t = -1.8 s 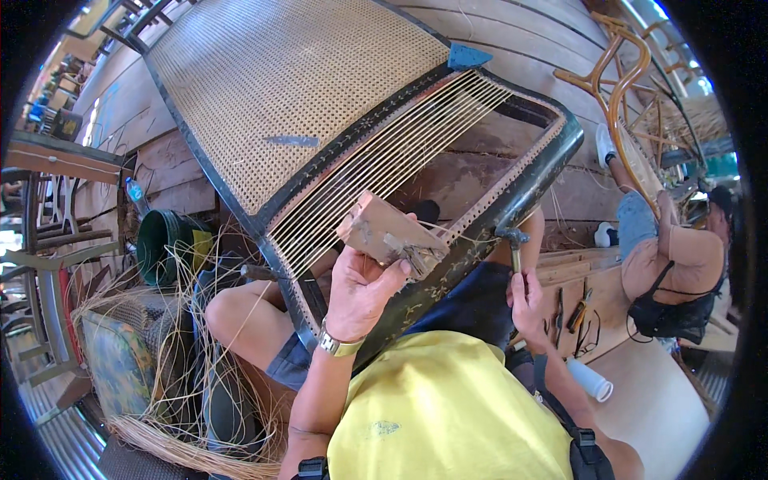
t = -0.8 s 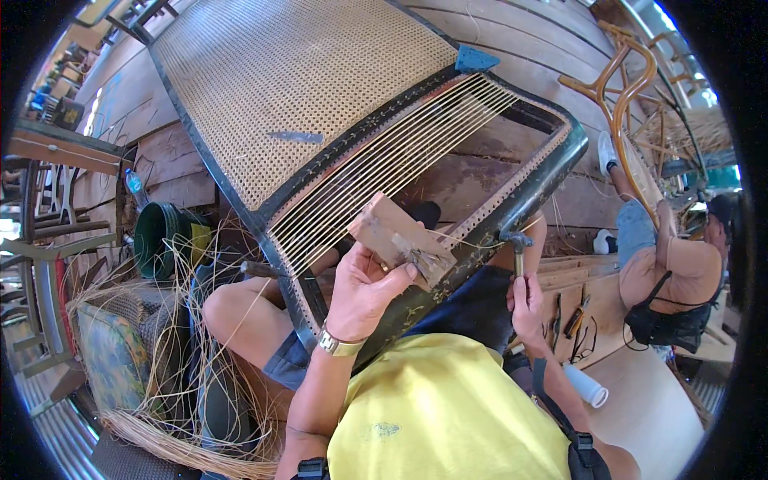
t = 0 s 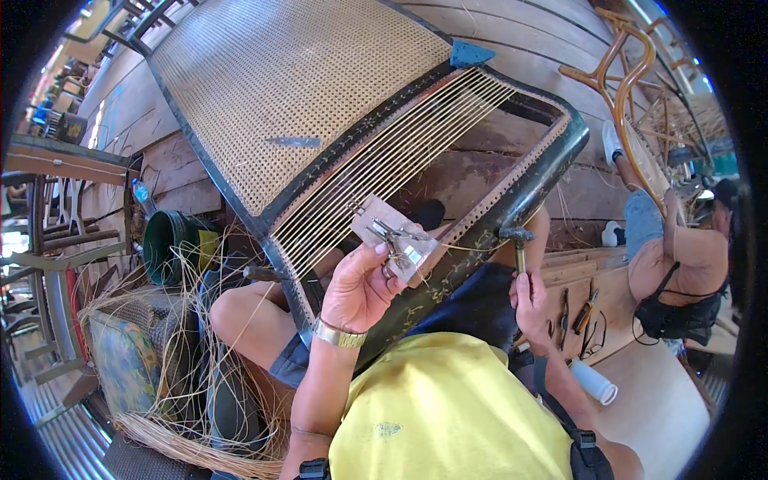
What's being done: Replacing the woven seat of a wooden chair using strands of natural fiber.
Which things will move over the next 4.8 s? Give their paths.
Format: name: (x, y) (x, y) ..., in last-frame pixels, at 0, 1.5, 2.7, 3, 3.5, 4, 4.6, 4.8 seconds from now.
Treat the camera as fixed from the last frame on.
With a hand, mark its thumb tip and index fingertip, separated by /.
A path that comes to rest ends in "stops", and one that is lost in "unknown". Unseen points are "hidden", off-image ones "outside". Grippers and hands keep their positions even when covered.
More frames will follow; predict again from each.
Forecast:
wooden block cane-sizing tool with blades: (394, 240) (381, 236) (402, 238) (408, 244) (413, 246) (412, 249) stops
small metal hammer: (520, 254) (510, 259) (508, 259) (509, 255) (485, 262) (464, 266) (512, 217) (481, 237)
long thin cane strand: (462, 247) (453, 248) (463, 257) (461, 258) (450, 259) hidden hidden hidden
left hand: (380, 245)/(399, 227) (377, 231)/(379, 230) (384, 221)/(396, 234) (393, 232)/(407, 236) (386, 232)/(412, 243) (392, 239)/(412, 241) (380, 250)/(401, 248) (385, 254)/(402, 246)
right hand: (522, 275)/(515, 281) (515, 280)/(510, 285) (514, 284)/(510, 285) (515, 282)/(515, 280) (502, 286)/(505, 271) (497, 277)/(493, 259) (494, 276)/(506, 250) (460, 295)/(472, 262)

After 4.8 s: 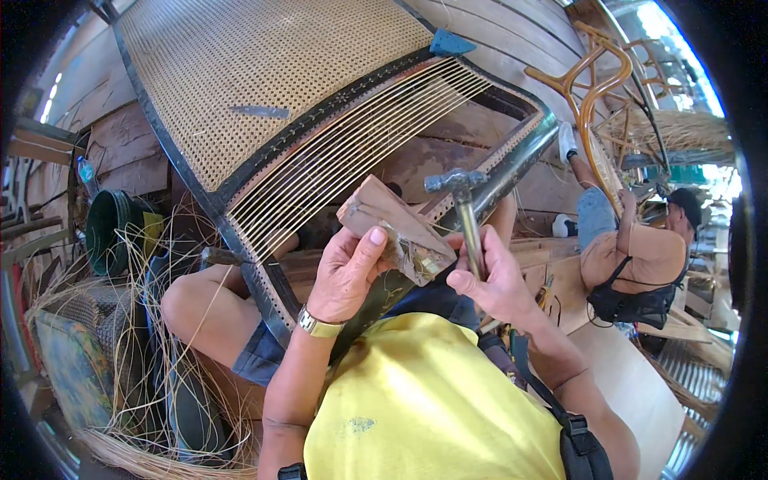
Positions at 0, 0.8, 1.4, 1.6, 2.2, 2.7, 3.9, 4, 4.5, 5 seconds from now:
wooden block cane-sizing tool with blades: (397, 229) (396, 247) (397, 248) (407, 244) (295, 162) (353, 243) (417, 185) (415, 189) (422, 196) (415, 191)
small metal hammer: (466, 217) (456, 220) (461, 219) (476, 223) (519, 313) hidden (506, 317) stops
long thin cane strand: hidden hidden hidden hidden (445, 192) (444, 232) (478, 203) (474, 189) (469, 178) (467, 175)
left hand: (375, 231)/(389, 224) (411, 275)/(396, 220) (413, 274)/(402, 222) (421, 271)/(411, 225) (267, 177)/(293, 159) (332, 236)/(342, 205) (399, 159)/(403, 167) (402, 164)/(407, 173) (413, 181)/(413, 189) (401, 178)/(404, 187)
right hand: (450, 274)/(456, 243) (443, 257)/(447, 249) (446, 259)/(450, 250) (458, 261)/(457, 253) (511, 325)/(516, 327) (493, 285)/(490, 277) (498, 326)/(507, 316) (505, 323)/(512, 313) (552, 272)/(546, 272) (565, 281)/(555, 291)

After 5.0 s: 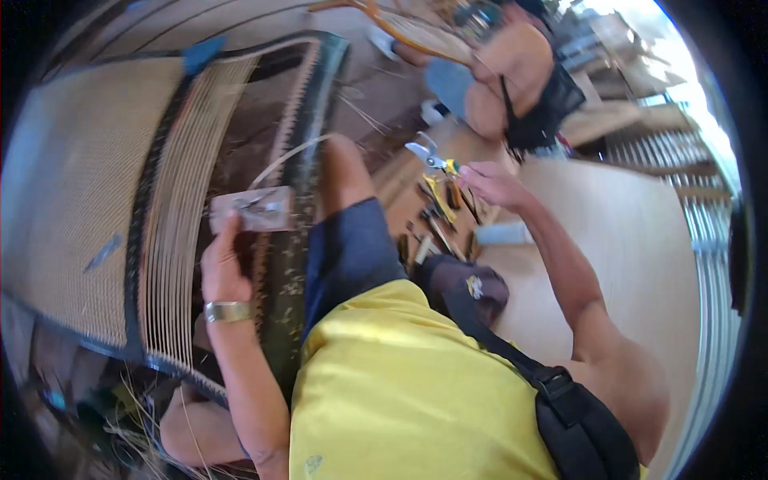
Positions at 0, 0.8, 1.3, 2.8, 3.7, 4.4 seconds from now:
wooden block cane-sizing tool with blades: (253, 210) (247, 223) (265, 214) (266, 215) (269, 213) (257, 200)
small metal hammer: (432, 228) (437, 226) (439, 164) (266, 164) (284, 179) (432, 204)
long thin cane strand: (288, 156) (290, 159) (283, 163) (253, 187) (264, 176) (264, 161)
yellow-handled pruning shears: (439, 166) (453, 198) stops
left hand: (232, 211)/(243, 213) (221, 228)/(229, 222) (243, 215)/(254, 218) (246, 211)/(261, 209) (253, 212)/(265, 205) (242, 215)/(238, 194)
right hand: (462, 171)/(460, 185) (441, 235)/(443, 226) (441, 180)/(438, 178) (251, 136)/(281, 137) (268, 136)/(293, 133) (439, 205)/(445, 215)

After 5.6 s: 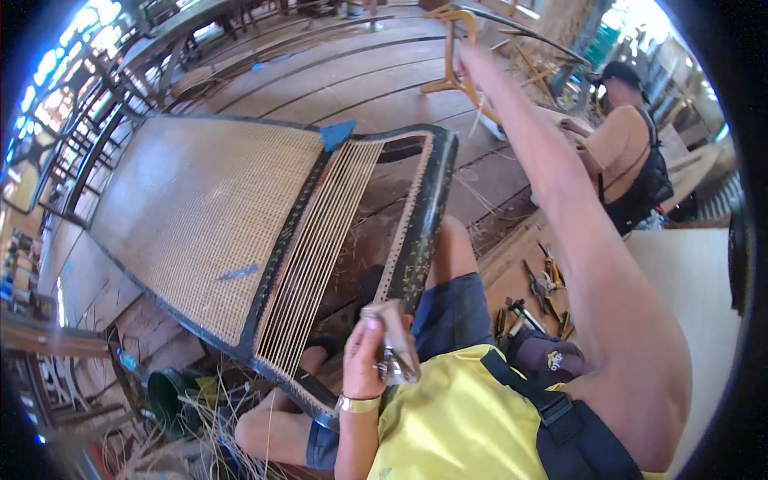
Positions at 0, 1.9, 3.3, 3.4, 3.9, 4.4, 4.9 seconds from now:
wooden block cane-sizing tool with blades: (391, 342) (348, 314) (350, 318) stops
long thin cane strand: (474, 126) (335, 306) (332, 309) (332, 309) (337, 318) (341, 314) (344, 318)
left hand: (374, 318)/(392, 311) (348, 314)/(344, 304) (348, 320)/(341, 307) (348, 320)/(341, 307) (343, 323)/(336, 307) stops
right hand: (454, 62)/(452, 73) (360, 305)/(362, 302) (369, 312)/(371, 310) (368, 312)/(371, 309) (382, 317)/(383, 316) (384, 319)/(389, 318) (386, 324)/(391, 324)

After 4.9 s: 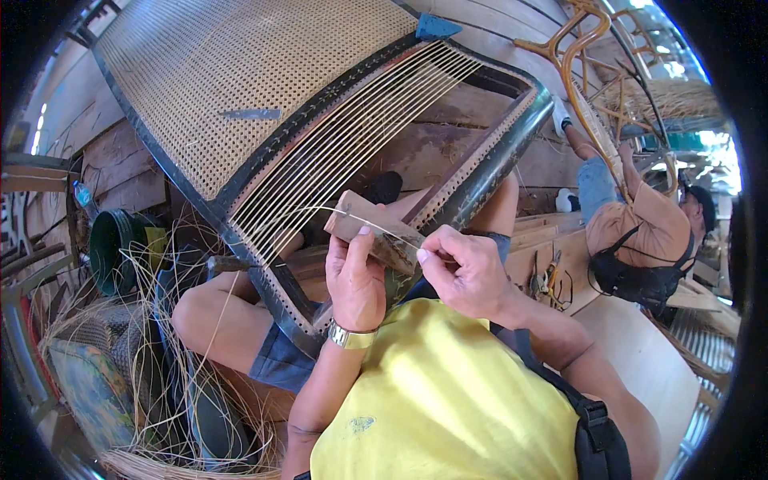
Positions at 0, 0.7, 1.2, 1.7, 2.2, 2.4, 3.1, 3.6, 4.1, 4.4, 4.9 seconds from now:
wooden block cane-sizing tool with blades: (373, 230) (371, 232) (372, 233) (353, 221) (341, 217) (316, 216) (264, 217) (259, 207) (296, 212) (306, 202) (266, 215)
long thin cane strand: (372, 224) (369, 225) (362, 225) (369, 231) (381, 233) (398, 235) (302, 225) (378, 222) (396, 232) (407, 236) (382, 250)
left hand: (364, 229)/(358, 206) (363, 230)/(358, 206) (370, 225)/(362, 208) (335, 205)/(348, 192) (324, 198)/(336, 188) (286, 196)/(304, 185) (229, 199)/(248, 184) (226, 190)/(241, 178) (267, 191)/(283, 180) (264, 180)/(290, 170) (227, 199)/(249, 184)
right hand: (426, 253)/(432, 255) (419, 253)/(423, 255) (424, 254)/(429, 259) (402, 248)/(408, 255) (413, 243)/(416, 245) (464, 249)/(467, 251) (331, 235)/(339, 233) (472, 243)/(467, 217) (470, 244)/(468, 247) (488, 260)/(496, 264) (486, 230)/(482, 207)

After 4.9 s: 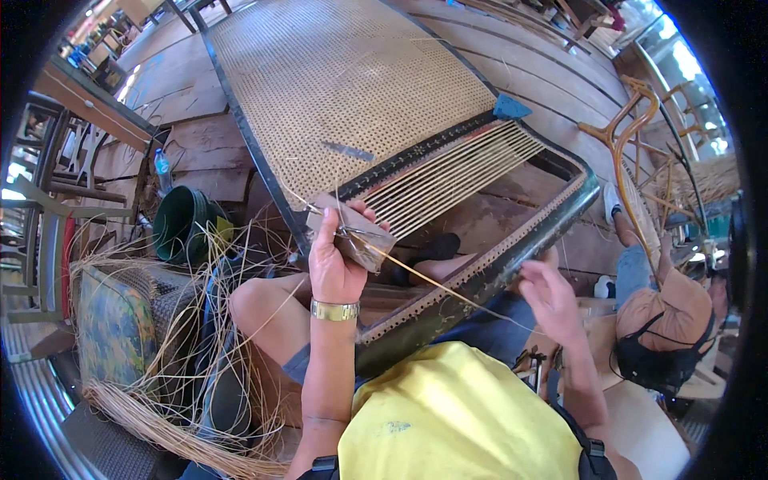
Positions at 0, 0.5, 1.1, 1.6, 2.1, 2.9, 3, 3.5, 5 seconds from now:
wooden block cane-sizing tool with blades: (353, 233) (351, 230) (397, 240) (381, 233) (403, 240) (382, 238) (375, 238) (363, 230) (399, 246)
long thin cane strand: (438, 284) (442, 274) (431, 270) (451, 252) (440, 266) (408, 257) (421, 266) (455, 292) (570, 293)
left hand: (326, 210)/(345, 204) (329, 207)/(352, 204) (376, 212)/(391, 213) (366, 207)/(373, 206) (382, 216)/(390, 214) (360, 214)/(374, 210) (355, 213)/(372, 211) (344, 206)/(357, 204) (389, 211)/(403, 209)
right hand: (524, 288)/(524, 269) (519, 306)/(520, 314) (456, 287)/(455, 281) (531, 292)/(534, 275) (468, 285)/(475, 300) (432, 275)/(435, 272) (461, 285)/(463, 287) (537, 286)/(541, 262) (597, 300)/(597, 302)

